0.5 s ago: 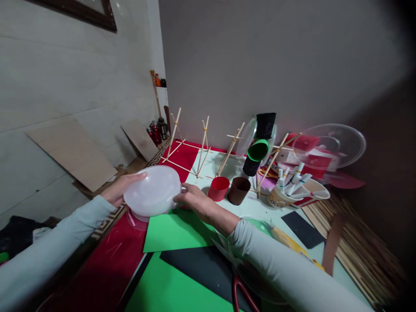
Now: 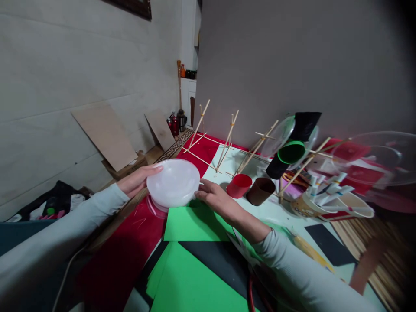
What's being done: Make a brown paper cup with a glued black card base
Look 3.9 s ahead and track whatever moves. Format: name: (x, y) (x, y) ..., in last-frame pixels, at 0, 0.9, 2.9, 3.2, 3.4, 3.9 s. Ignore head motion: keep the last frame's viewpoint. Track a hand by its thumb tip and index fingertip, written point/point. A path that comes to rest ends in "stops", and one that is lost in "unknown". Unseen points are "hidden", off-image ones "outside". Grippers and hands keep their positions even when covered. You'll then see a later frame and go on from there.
empty bamboo stick stand: (212, 143) (212, 143) (203, 137) (200, 134) hidden hidden
model wheel with paper cups on a stick stand: (289, 153) (289, 153) (285, 151) (281, 147) (275, 143) (265, 134)
left hand: (170, 166)/(172, 169) (193, 141)/(187, 140) (193, 146)/(191, 147) (191, 143)/(189, 144) unknown
right hand: (196, 195)/(188, 183) (322, 175)/(313, 180) (305, 147)/(307, 148) unknown

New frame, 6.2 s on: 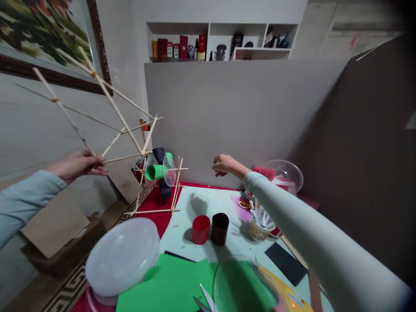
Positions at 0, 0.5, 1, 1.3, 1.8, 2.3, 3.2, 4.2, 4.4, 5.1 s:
empty bamboo stick stand: hidden (212, 143) (224, 166) (223, 173) (220, 180) (213, 192) (215, 196) stops
model wheel with paper cups on a stick stand: (159, 173) (159, 173) (159, 173) (159, 173) (159, 173) (159, 173) (165, 173) (171, 175) (171, 174) (175, 175)
right hand: (207, 164)/(209, 164) (245, 147)/(246, 146) (235, 170)/(236, 167) (233, 178)/(234, 174) (229, 182)/(230, 181) (223, 191)/(224, 190) (225, 193)/(227, 192) (231, 181)/(232, 182) (206, 179)/(198, 172) (183, 212)/(184, 207)

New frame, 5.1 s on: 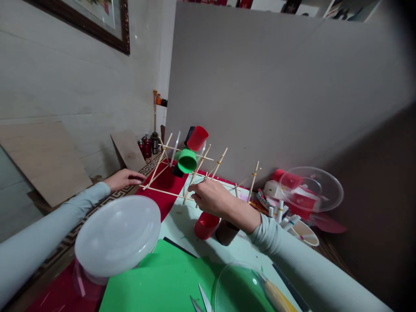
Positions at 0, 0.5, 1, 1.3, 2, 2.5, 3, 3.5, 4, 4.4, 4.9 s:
clear round plastic lid: (247, 293) (247, 293) (247, 293) (247, 293) (247, 293) (247, 293) (247, 293) (239, 303) (241, 299) stops
left hand: (143, 182)/(145, 179) (138, 175)/(139, 172) (151, 172)/(152, 167) (185, 177)/(186, 172) (182, 155)/(182, 149) (187, 176)/(187, 166) outside/(188, 282) outside/(198, 290) outside/(197, 295) outside/(199, 295) outside/(202, 304)
right hand: (191, 201)/(192, 195) (212, 218)/(216, 213) (285, 266)/(268, 264) outside outside outside outside outside outside outside outside

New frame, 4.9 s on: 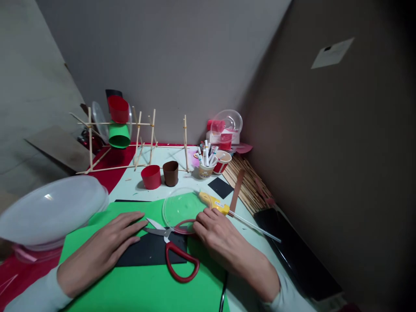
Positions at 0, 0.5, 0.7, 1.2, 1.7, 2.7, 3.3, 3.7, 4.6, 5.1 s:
clear round plastic lid: (185, 211) (175, 200) (135, 190) (66, 200) (76, 186) stops
red-handled scissors: (172, 240) (172, 240) (172, 240) (172, 240) (172, 240) (185, 229) (203, 232) stops
red paper cup: (151, 177) (151, 177) (151, 177) (151, 177) (151, 177) (151, 177) (151, 177) (153, 177) (160, 180) (167, 184)
brown paper cup: (170, 173) (170, 173) (170, 173) (170, 173) (170, 173) (170, 173) (170, 173) (172, 173) (188, 180) (197, 189)
left hand: (140, 239)/(152, 222) (123, 231)/(138, 218) (44, 229)/(35, 194) (46, 245)/(0, 205) unknown
right hand: (197, 232)/(198, 237) (201, 215)/(195, 221) (152, 212)/(146, 221) (58, 218)/(56, 215) (153, 211)/(151, 210) (192, 242)/(191, 231) (187, 207)/(191, 195) (164, 177)/(171, 166) (180, 183)/(189, 165) (186, 200)/(194, 172)

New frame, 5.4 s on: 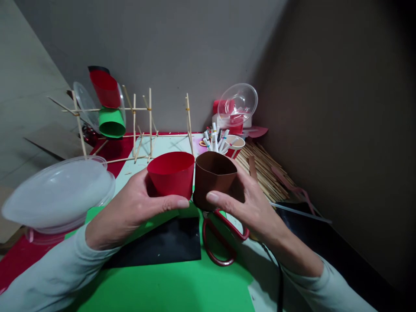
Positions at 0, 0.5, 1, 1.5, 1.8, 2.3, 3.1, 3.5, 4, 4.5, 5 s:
red paper cup: (172, 176) (173, 178) (174, 179) (154, 167) stops
brown paper cup: (213, 179) (214, 180) (213, 180) (183, 167) (178, 166) (175, 166) (170, 174) (169, 174) (179, 156) (168, 233) (158, 252)
left hand: (192, 200)/(188, 170) (197, 206)/(196, 172) (194, 210)/(193, 174) (171, 176)/(162, 160) (164, 171)/(160, 156) (160, 175)/(159, 158) (162, 175)/(160, 165) (162, 175)/(161, 164) (148, 163)/(151, 147) (146, 245)/(171, 191) (158, 283)/(163, 207)
right hand: (203, 189)/(205, 160) (204, 188)/(204, 160) (204, 190)/(203, 161) (177, 177)/(182, 159) (172, 176)/(177, 158) (176, 176)/(178, 148) (165, 181)/(157, 160) (167, 180)/(158, 158) (181, 163)/(178, 165) (190, 241)/(196, 245) (203, 226)/(196, 209)

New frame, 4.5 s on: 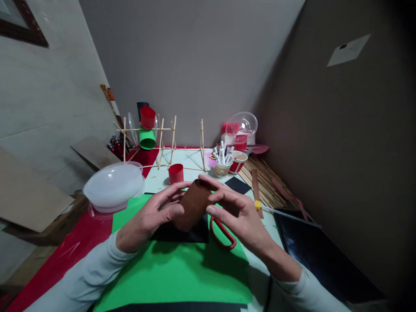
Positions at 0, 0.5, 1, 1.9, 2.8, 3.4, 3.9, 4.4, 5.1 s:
red-handled scissors: (221, 229) (221, 229) (213, 211) (218, 215) (213, 219) (214, 227) stops
brown paper cup: (192, 205) (184, 218) (172, 215) (170, 219) (170, 210) (176, 215) (178, 215) stops
left hand: (184, 203)/(192, 184) (188, 226)/(187, 194) (173, 212)/(182, 205) (175, 216)/(179, 199) (177, 208)/(177, 192) (182, 226)/(180, 204) (186, 226)/(181, 205) (185, 230)/(181, 204) (187, 228)/(180, 204)
right hand: (205, 207)/(208, 209) (212, 202)/(208, 193) (217, 221)/(213, 216) (225, 227)/(224, 217) (207, 243)/(206, 217) (214, 256)/(211, 214) (220, 245)/(210, 222) (225, 243)/(213, 224) (224, 243)/(214, 233)

